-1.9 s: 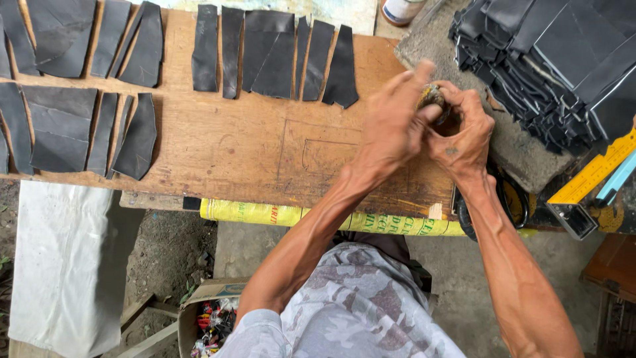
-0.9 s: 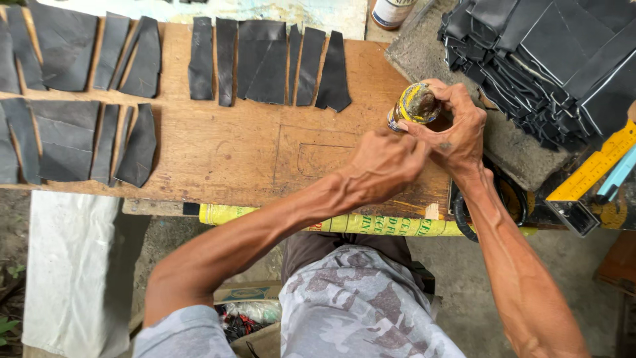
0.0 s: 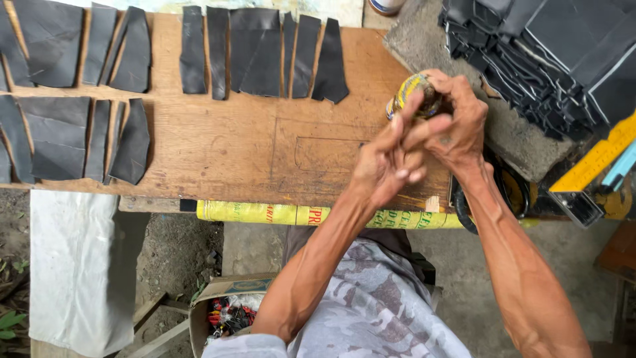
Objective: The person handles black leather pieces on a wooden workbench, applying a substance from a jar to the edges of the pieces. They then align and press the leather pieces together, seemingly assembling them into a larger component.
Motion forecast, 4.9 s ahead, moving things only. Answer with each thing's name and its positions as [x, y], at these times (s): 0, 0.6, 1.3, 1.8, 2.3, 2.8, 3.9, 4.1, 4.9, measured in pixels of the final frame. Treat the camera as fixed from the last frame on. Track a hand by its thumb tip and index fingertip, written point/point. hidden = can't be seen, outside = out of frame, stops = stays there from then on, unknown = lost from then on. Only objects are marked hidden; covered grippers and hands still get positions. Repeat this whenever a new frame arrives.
glue bottle with yellow lid: [415, 96] [414, 97] [416, 95] [429, 97] [415, 102] [419, 98] [410, 98] [418, 100] [416, 103]
left hand: [395, 126]/[422, 108] [388, 126]/[405, 99] [431, 129]/[429, 121] [418, 102]/[426, 100] [425, 113]/[422, 117] [420, 120]/[417, 120] [416, 118]/[415, 113] [408, 112]/[408, 115] [371, 75]/[362, 117]
right hand: [405, 116]/[439, 92] [408, 116]/[431, 92] [411, 108]/[432, 90] [412, 110]/[435, 95] [406, 117]/[428, 96] [404, 105]/[443, 92] [404, 109]/[414, 71] [399, 110]/[419, 72] [467, 99]/[462, 119]

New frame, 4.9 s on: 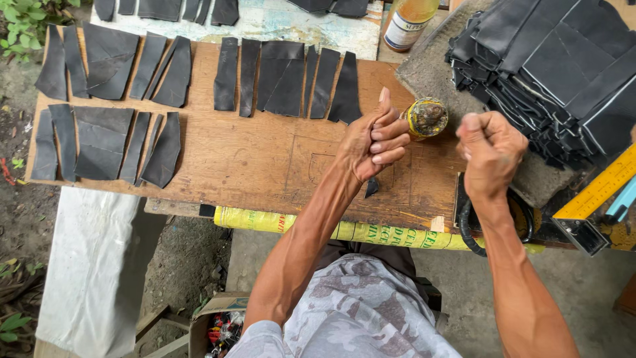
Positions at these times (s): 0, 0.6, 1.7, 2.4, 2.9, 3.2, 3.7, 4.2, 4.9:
glue bottle with yellow lid: [424, 118] [435, 117] [436, 124] [434, 118] [451, 89] [457, 105] [440, 105] [424, 105] [424, 105]
wide tapered black leather piece: [164, 152] [164, 152] [164, 152] [164, 152] [164, 152] [164, 152] [164, 152] [164, 152] [176, 129]
left hand: [384, 90]/[374, 126] [433, 112]/[436, 90] [435, 117]/[437, 95] [434, 112]/[437, 93] [453, 87]/[443, 79] [452, 104]/[444, 87] [349, 184]/[342, 152] [144, 173]/[164, 190] [179, 132]/[177, 145]
right hand: [472, 116]/[467, 136] [426, 123]/[446, 100] [422, 149]/[462, 106] [440, 175]/[432, 137] [447, 100]/[459, 80] [458, 120]/[475, 116] [404, 174]/[377, 170] [283, 208]/[291, 217] [201, 172]/[198, 133]

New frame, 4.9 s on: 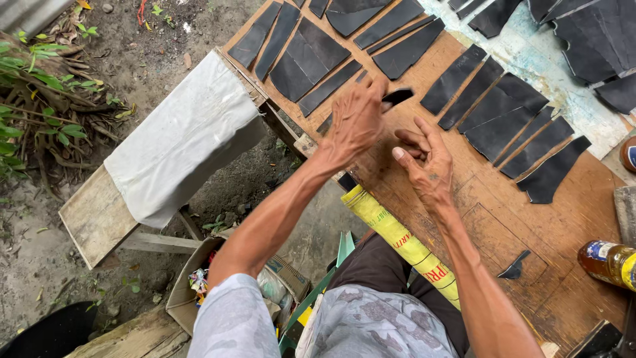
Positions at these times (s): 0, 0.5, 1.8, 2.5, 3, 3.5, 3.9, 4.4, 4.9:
wide tapered black leather piece: [396, 97] [426, 140] [546, 224] [541, 224] [539, 226] [540, 224] [540, 228] stops
thin black leather strip: [361, 77] [355, 84] [505, 203] [510, 213] stops
left hand: [396, 102]/[378, 108] [343, 105]/[338, 99] [478, 238]/[497, 211] [484, 247]/[503, 222] [487, 249]/[504, 224] [487, 246]/[509, 231] [488, 253]/[511, 232] stops
right hand: [394, 153]/[415, 119] [413, 166]/[422, 146] [512, 256]/[535, 234] [506, 257]/[531, 236] [507, 257]/[543, 230] [503, 266]/[524, 238] [501, 267]/[531, 236] [498, 267]/[529, 238] [505, 266]/[530, 242]

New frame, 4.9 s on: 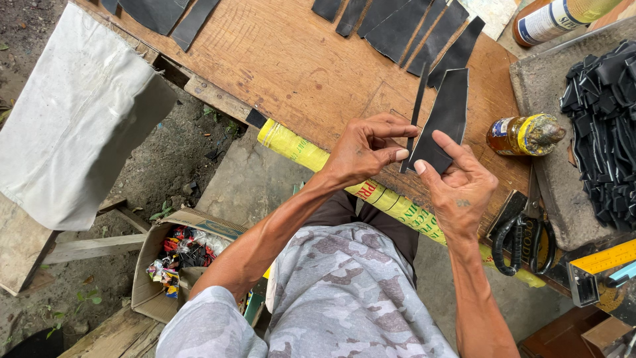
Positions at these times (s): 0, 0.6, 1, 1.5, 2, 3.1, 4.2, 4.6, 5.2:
wide tapered black leather piece: [444, 120] [443, 122] [441, 122] [438, 124] [439, 126] [434, 139] [428, 154] [422, 163] [424, 165]
thin black leather strip: [415, 114] [413, 117] [413, 118] [413, 119] [413, 121] [411, 135] [408, 147] [404, 161] [407, 160]
left hand: [404, 155]/[417, 131] [401, 155]/[414, 131] [400, 157]/[414, 132] [400, 157]/[414, 133] [399, 158]/[414, 134] [401, 159]/[417, 135] [401, 158]/[411, 139] [397, 166]/[416, 138] [405, 158]/[415, 138]
right hand: [419, 164]/[436, 134] [414, 166]/[433, 135] [414, 168]/[432, 137] [413, 169]/[431, 138] [413, 167]/[432, 138] [410, 171]/[426, 141] [410, 170]/[420, 146] [412, 174]/[424, 143] [414, 169]/[427, 144]

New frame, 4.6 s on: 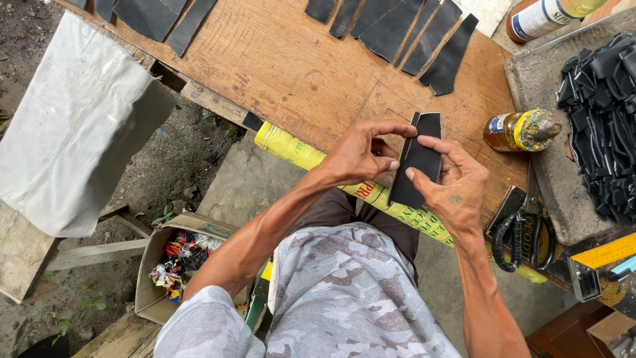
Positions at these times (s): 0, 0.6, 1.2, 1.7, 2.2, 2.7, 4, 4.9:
wide tapered black leather piece: [419, 161] [421, 162] [420, 162] [422, 162] [415, 172] [415, 173] [408, 192] [423, 191]
thin black leather strip: [401, 159] [404, 157] [404, 157] [402, 163] [401, 167] [406, 156] [395, 185] [409, 183]
left hand: [395, 164]/[413, 135] [403, 156]/[412, 135] [401, 151]/[406, 128] [400, 156]/[410, 134] [402, 157]/[418, 129] [401, 152]/[411, 125] [398, 164]/[410, 143] [415, 157]/[425, 137]
right hand: [409, 171]/[422, 141] [412, 166]/[424, 141] [413, 162]/[430, 139] [409, 163]/[422, 143] [418, 165]/[431, 138] [416, 163]/[433, 137] [412, 172]/[422, 149] [428, 166]/[438, 145]

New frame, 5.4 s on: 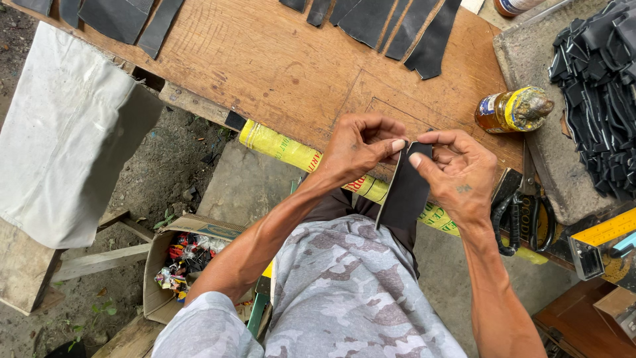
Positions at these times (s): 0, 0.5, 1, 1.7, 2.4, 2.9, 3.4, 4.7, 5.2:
wide tapered black leather piece: [407, 187] [406, 190] [404, 192] [407, 186] [398, 182] [395, 155] [403, 148] [424, 125] [431, 116]
thin black leather strip: [392, 184] [392, 186] [389, 188] [391, 184] [381, 182] [374, 158] [387, 150] [405, 126] [410, 116]
medium-width black leather strip: [160, 27] [160, 27] [160, 27] [160, 27] [160, 27] [160, 27] [179, 3] [383, 117] [385, 117]
left hand: [400, 144]/[402, 130] [397, 145]/[387, 122] [397, 147]/[388, 125] [395, 149]/[389, 128] [393, 141]/[384, 143] [383, 129]/[373, 122] [190, 26]/[181, 14] [384, 151]/[388, 119] [382, 160]/[393, 115]
right hand: [413, 159]/[423, 139] [414, 149]/[423, 141] [412, 151]/[421, 143] [417, 144]/[434, 122] [402, 150]/[427, 127] [384, 160]/[406, 117] [393, 164]/[402, 135] [399, 155]/[406, 138] [401, 150]/[413, 128]

